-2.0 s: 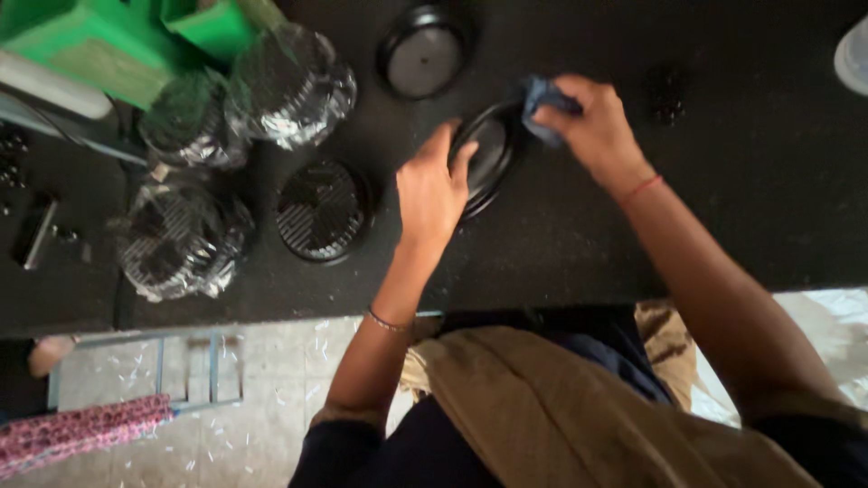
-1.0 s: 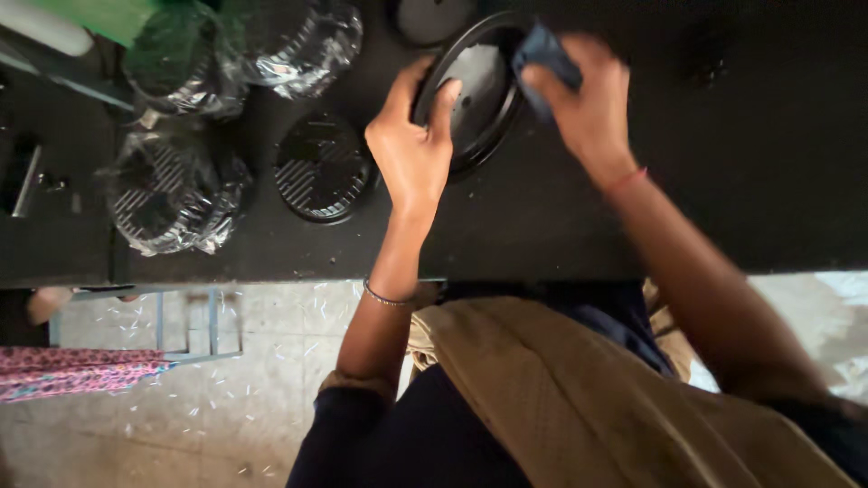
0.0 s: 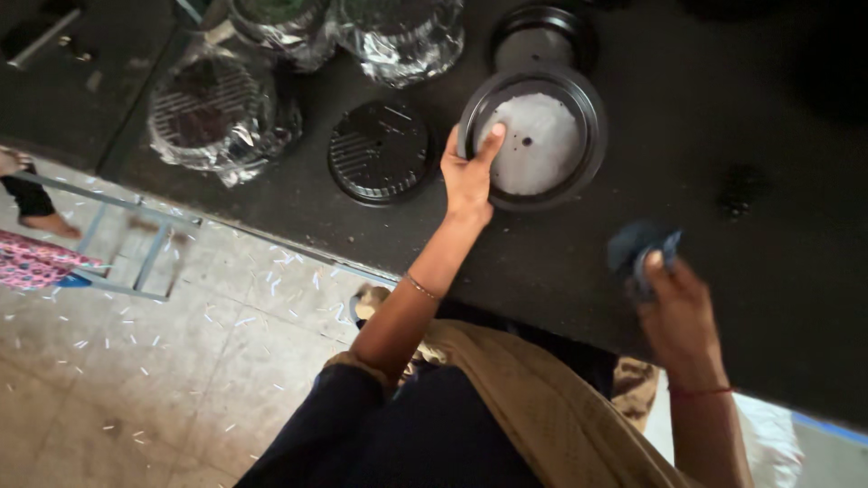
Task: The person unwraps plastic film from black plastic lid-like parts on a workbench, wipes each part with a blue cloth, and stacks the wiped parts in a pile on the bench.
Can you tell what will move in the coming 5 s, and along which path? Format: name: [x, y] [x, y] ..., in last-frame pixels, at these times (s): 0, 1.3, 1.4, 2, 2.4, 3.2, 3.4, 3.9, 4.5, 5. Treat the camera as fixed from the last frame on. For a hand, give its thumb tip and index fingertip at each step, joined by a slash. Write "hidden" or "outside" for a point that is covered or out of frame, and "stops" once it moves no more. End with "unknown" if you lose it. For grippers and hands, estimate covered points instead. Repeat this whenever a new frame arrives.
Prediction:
round black plastic lid: [532, 137] [583, 161] [576, 173] [582, 168] [571, 162] [548, 191] [544, 184] [543, 179] [586, 152] [539, 168]
blue cloth: [642, 255] [644, 119] [620, 119] [618, 112] [607, 182] [837, 202] stops
left hand: [501, 127]/[490, 115] [563, 153]/[593, 115] [559, 155]/[591, 117] [566, 146]/[595, 113] [551, 145]/[561, 110] [535, 172]/[517, 139] [528, 159]/[511, 134] [494, 133]/[493, 140] [560, 137]/[568, 116] [493, 137]/[523, 123]
right hand: [650, 260]/[639, 255] [632, 128]/[653, 128] [622, 137]/[641, 129] [617, 137]/[636, 136] [615, 178]/[623, 175] [861, 222]/outside [800, 222]/[800, 211] [744, 226]/[755, 221] [743, 239]/[749, 232] [735, 238]/[749, 230]

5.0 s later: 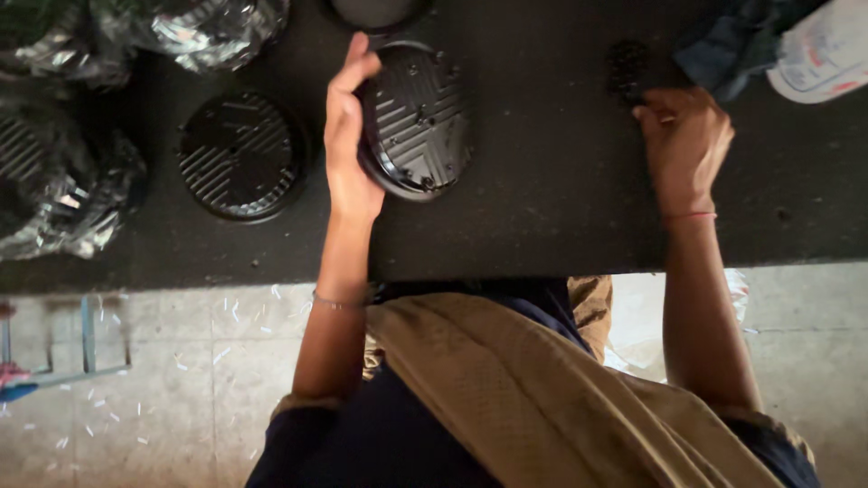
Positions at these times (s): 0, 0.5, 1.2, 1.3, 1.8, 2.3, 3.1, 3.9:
round black plastic lid: [415, 119] [426, 119] [425, 123] [425, 123] [425, 124] [431, 123] [420, 130] [486, 127]
left hand: [348, 102]/[379, 72] [319, 91]/[348, 60] [325, 91]/[350, 61] [325, 90]/[350, 61] [323, 92]/[350, 63] [325, 91]/[351, 63] [357, 96]/[341, 64] [377, 26]/outside
right hand: [641, 117]/[651, 104] [589, 97]/[597, 83] [425, 117]/[419, 104] [425, 118]/[420, 105] [428, 121]/[421, 105] [432, 119]/[401, 29] [414, 133]/[380, 49] [541, 157]/[534, 130]

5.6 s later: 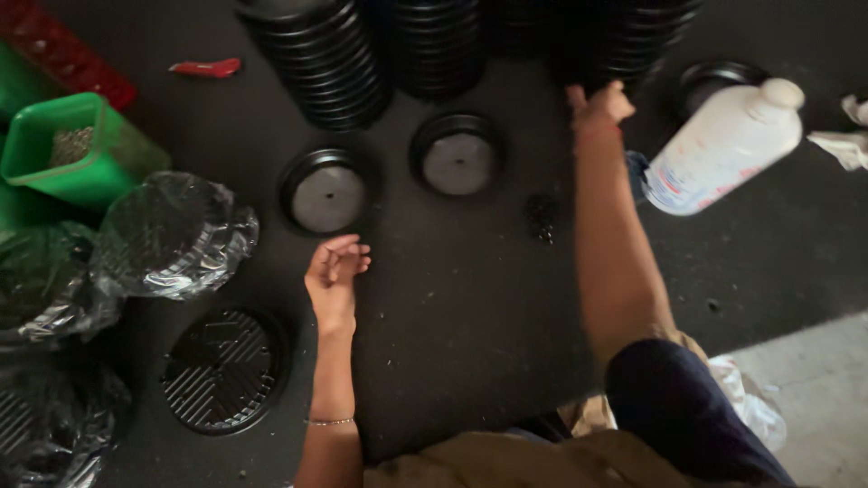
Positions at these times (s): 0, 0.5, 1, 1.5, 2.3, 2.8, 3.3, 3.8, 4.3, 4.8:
round black plastic lid: [457, 157] [457, 157] [457, 157] [457, 157] [457, 157] [461, 153] [452, 153] [373, 192] [375, 195] [378, 197]
tall stack of black lids: [629, 34] outside outside hidden hidden hidden hidden hidden hidden hidden
left hand: [353, 247]/[354, 239] [384, 238]/[384, 231] [391, 237]/[392, 230] [398, 236]/[396, 230] [391, 236]/[390, 229] [361, 243]/[360, 231] [357, 234]/[356, 226] [345, 242]/[339, 216] [321, 249]/[328, 219] [319, 251]/[324, 217]
right hand: [562, 79]/[619, 73] [574, 48]/[632, 17] [566, 21]/outside [565, 4]/outside [552, 42]/[549, 39] [473, 198]/[470, 182] [462, 203]/[446, 192] [414, 256]/[386, 249] [432, 211]/[420, 190] [429, 215]/[414, 196]

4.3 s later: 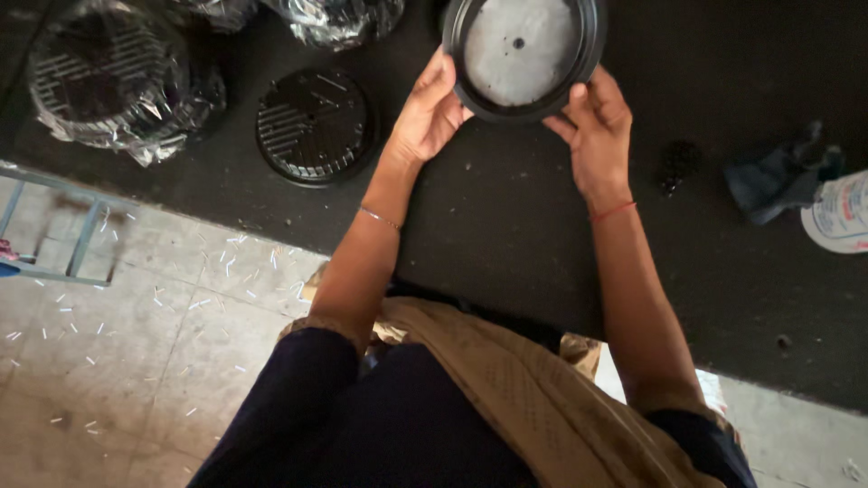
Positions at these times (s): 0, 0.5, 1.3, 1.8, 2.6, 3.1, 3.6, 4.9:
round black plastic lid: [522, 43] [523, 48] [503, 84] [483, 94] [500, 81] [683, 29] [774, 53] [756, 66]
round black plastic lid: [480, 13] [480, 13] [480, 13] [480, 13] [480, 13] [480, 13] [480, 13] [501, 89]
left hand: [449, 61]/[469, 35] [444, 63]/[465, 33] [402, 35]/[467, 16] [401, 37]/[453, 19] [391, 34]/[468, 21] [440, 53]/[500, 44] [449, 54]/[505, 49] [527, 112]/[533, 99]
right hand: [577, 86]/[577, 58] [573, 88]/[569, 60] [574, 102]/[568, 62] [556, 114]/[539, 97] [559, 112]/[566, 82] [694, 83]/[691, 86] [737, 77]/[730, 83] [735, 188]/[784, 149]

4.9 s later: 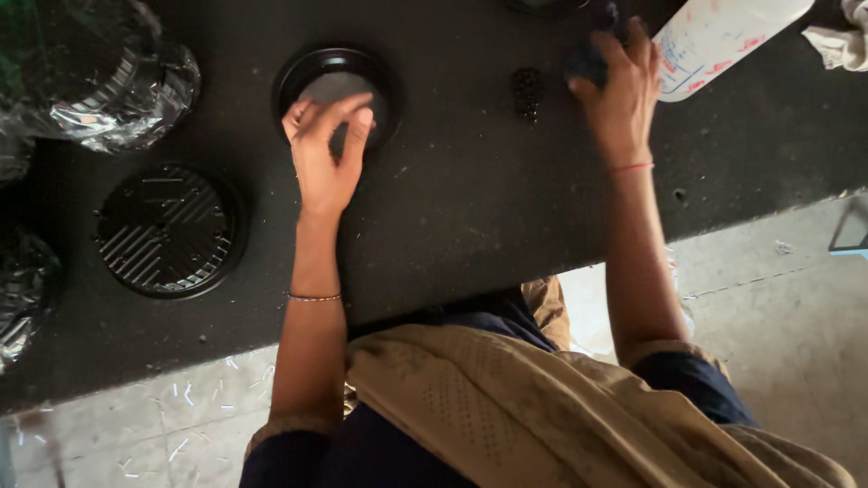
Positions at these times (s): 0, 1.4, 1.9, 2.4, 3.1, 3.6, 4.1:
round black plastic lid: [336, 102] [330, 105] [330, 105] [330, 105] [317, 103] [349, 117] [366, 105]
blue cloth: [594, 60] [404, 136] [443, 111] [434, 125] [466, 104] [325, 48] [360, 28]
left hand: [368, 112]/[368, 98] [385, 127]/[374, 84] [419, 126]/[425, 101] [422, 124]/[429, 104] [286, 119]/[263, 114] [322, 105]/[317, 65] [330, 98]/[339, 51]
right hand: [579, 88]/[596, 38] [426, 128]/[407, 119] [443, 123]/[452, 102] [439, 144]/[435, 123] [460, 119]/[461, 96] [368, 85]/[336, 41] [385, 74]/[385, 36]

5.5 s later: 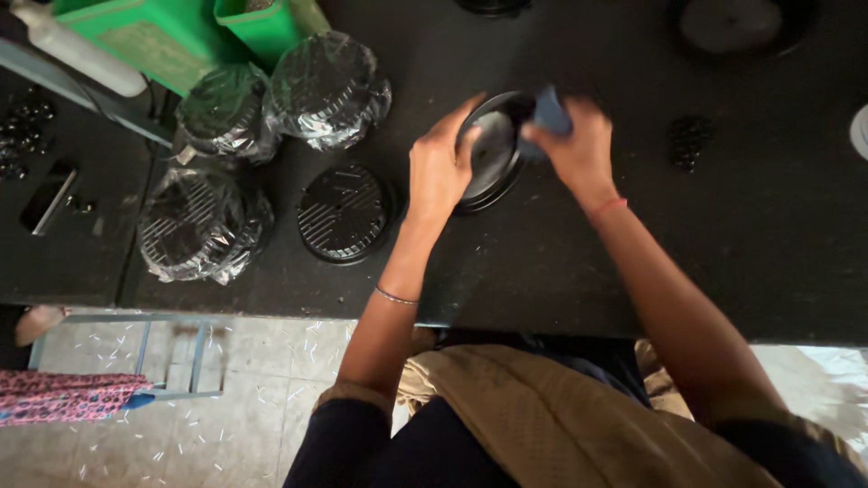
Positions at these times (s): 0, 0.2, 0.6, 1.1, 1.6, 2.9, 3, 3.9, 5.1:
round black plastic lid: [488, 152] [491, 154] [497, 154] [492, 168] [496, 163] [468, 137] [471, 138] [494, 145] [494, 171]
blue cloth: [547, 119] [533, 101] [538, 107] [495, 115] [507, 100] [733, 182] [776, 178] hidden [812, 140]
left hand: [473, 128]/[476, 94] [474, 131]/[483, 101] [480, 134]/[485, 100] [488, 152]/[470, 139] [485, 148]/[473, 131] [430, 146]/[437, 139] [424, 149]/[442, 143] [410, 153]/[445, 137] [454, 155]/[440, 125]
right hand: [520, 129]/[546, 110] [523, 128]/[539, 107] [528, 122]/[550, 101] [524, 145]/[518, 113] [534, 138]/[530, 109] [708, 223]/[720, 210] [751, 215]/[763, 199] unknown

